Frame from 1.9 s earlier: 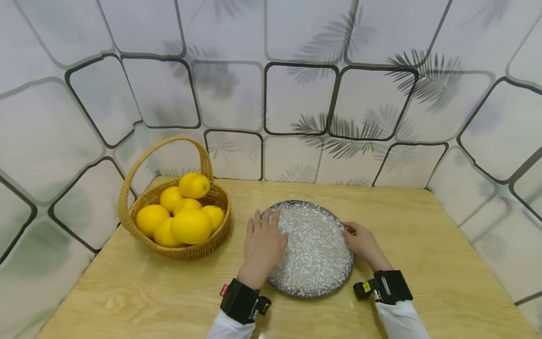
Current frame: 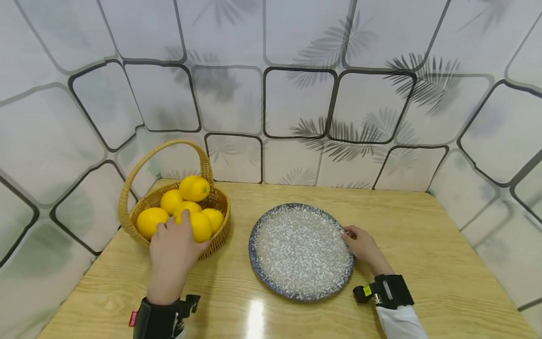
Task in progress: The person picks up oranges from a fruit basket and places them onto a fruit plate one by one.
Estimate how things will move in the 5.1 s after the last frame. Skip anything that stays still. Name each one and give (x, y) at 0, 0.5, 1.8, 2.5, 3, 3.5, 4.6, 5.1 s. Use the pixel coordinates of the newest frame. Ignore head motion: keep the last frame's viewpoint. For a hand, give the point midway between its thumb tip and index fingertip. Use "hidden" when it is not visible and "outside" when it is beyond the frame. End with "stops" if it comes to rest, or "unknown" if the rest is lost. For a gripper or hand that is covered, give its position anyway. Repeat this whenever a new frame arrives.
yellow lemon-shaped citrus fruit: (193, 227) (193, 226) (266, 203) (293, 204) (300, 209) stops
left hand: (198, 229) (199, 227) (268, 203) (298, 205) (305, 208) (307, 209) (308, 206) (307, 204)

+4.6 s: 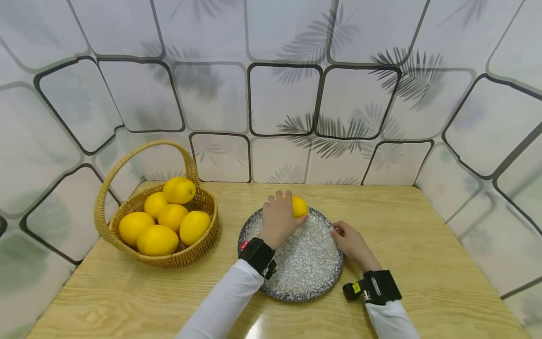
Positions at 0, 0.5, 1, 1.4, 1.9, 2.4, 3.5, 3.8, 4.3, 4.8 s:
left hand: (297, 204) (297, 202) (293, 200) (286, 198) (267, 195) (230, 196) (203, 220) stops

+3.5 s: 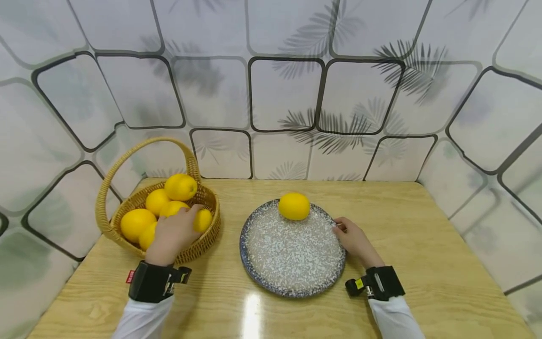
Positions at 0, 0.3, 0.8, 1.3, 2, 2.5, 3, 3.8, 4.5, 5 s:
yellow lemon-shaped citrus fruit: (197, 222) (198, 222) (198, 223) (198, 222) (197, 222) (198, 221) (197, 221) (197, 206) (205, 204) (224, 204)
left hand: (205, 218) (204, 218) (204, 219) (203, 221) (196, 213) (202, 220) (199, 219) (199, 205) (208, 203) (229, 203)

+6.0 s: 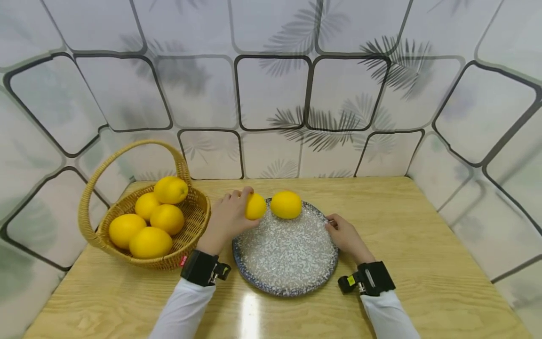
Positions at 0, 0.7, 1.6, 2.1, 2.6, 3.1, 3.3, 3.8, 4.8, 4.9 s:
left hand: (257, 206) (263, 211) (264, 211) (262, 210) (261, 208) (255, 205) (252, 199) (224, 180) (178, 182) (178, 182)

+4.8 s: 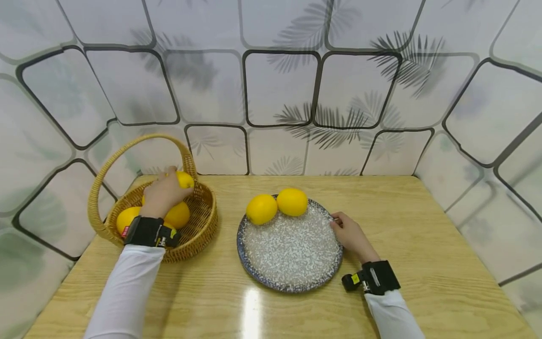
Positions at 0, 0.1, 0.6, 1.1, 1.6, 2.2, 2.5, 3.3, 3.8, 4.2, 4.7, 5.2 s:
yellow lemon-shaped citrus fruit: (179, 184) (179, 184) (180, 183) (182, 181) (184, 179) (192, 182) (200, 187) (221, 198) (237, 213) (244, 222) (249, 231) (252, 234)
left hand: (184, 177) (184, 177) (186, 177) (187, 176) (189, 174) (198, 179) (206, 183) (228, 197) (245, 212) (251, 221) (256, 231) (260, 233)

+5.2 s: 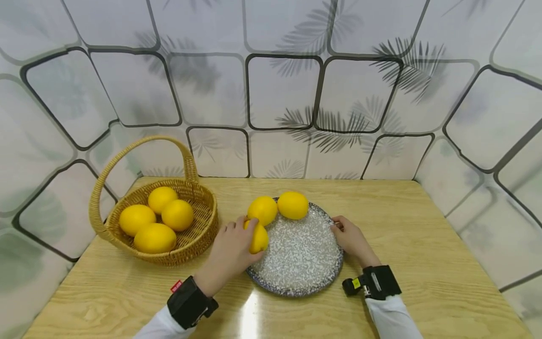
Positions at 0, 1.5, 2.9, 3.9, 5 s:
left hand: (261, 235) (263, 236) (244, 225) (169, 231) (169, 236)

